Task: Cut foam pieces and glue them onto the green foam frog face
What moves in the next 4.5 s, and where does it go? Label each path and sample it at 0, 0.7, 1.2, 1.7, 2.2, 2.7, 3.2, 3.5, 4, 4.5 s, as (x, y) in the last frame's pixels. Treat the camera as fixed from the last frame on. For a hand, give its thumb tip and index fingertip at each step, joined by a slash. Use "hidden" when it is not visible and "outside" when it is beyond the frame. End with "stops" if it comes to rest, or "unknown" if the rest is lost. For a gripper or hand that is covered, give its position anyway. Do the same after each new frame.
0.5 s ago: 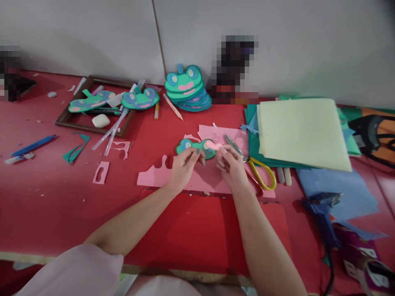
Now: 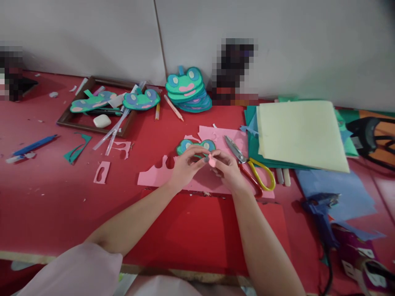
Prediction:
small pink foam mouth piece: (212, 160) (213, 153) (212, 152) (230, 145) (221, 146) (195, 156) stops
left hand: (210, 158)/(210, 156) (205, 152)/(200, 155) (206, 152)/(200, 154) (194, 145)/(198, 152) (182, 139)/(180, 155) (179, 154)/(182, 148) (185, 158)/(187, 156) (185, 160)/(189, 156) (193, 169)/(195, 158) (197, 176)/(197, 160)
right hand: (210, 159)/(211, 159) (223, 149)/(222, 153) (218, 150)/(218, 150) (233, 144)/(233, 151) (227, 146)/(229, 153) (202, 153)/(205, 158) (203, 156)/(205, 160) stops

